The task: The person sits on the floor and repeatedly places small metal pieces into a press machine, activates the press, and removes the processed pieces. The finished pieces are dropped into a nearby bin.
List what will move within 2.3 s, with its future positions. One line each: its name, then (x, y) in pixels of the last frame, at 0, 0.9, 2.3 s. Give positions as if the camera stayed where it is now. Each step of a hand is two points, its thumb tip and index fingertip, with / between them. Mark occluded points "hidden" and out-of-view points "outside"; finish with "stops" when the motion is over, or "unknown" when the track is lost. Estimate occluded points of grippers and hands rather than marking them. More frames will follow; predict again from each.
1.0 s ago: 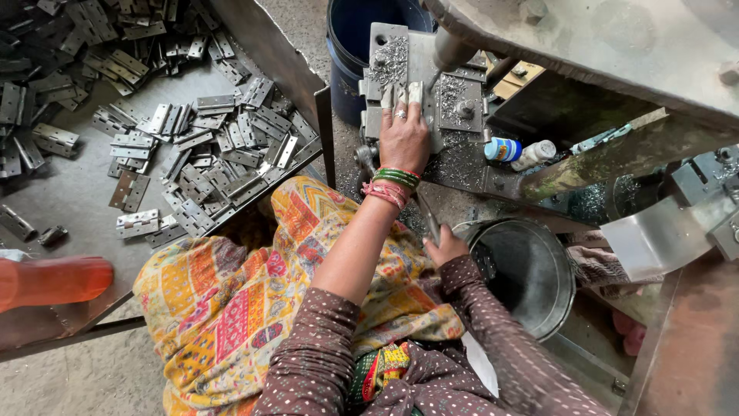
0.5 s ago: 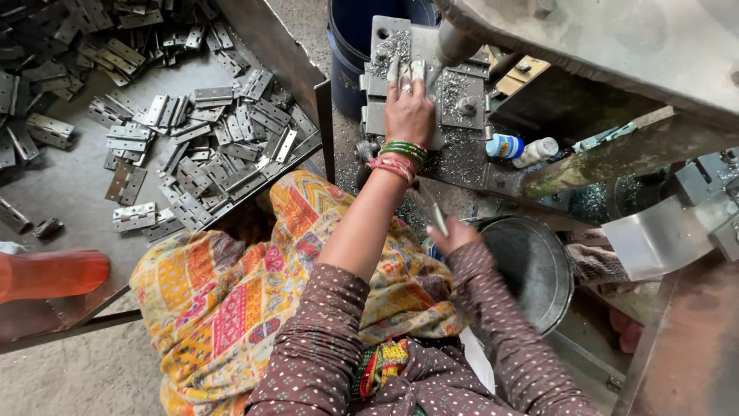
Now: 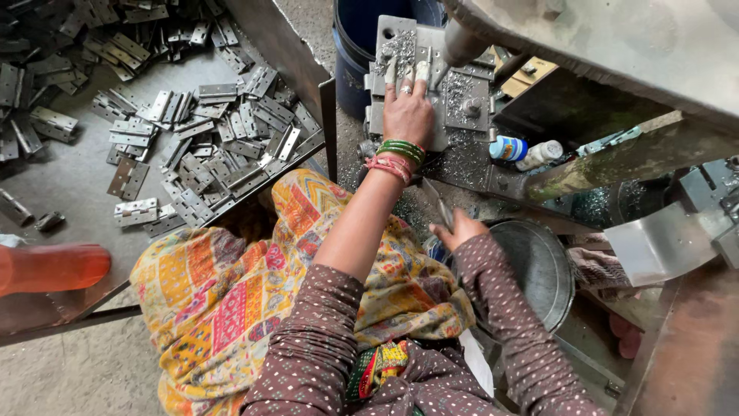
metal lever handle: (438, 205) (458, 181) (443, 199)
steel hinge: hidden (136, 203) (407, 101)
left hand: (425, 106)/(422, 103) (139, 165)/(103, 153) (430, 122)/(422, 107)
right hand: (430, 230)/(453, 222) (473, 195)/(485, 182) (444, 211)/(455, 196)

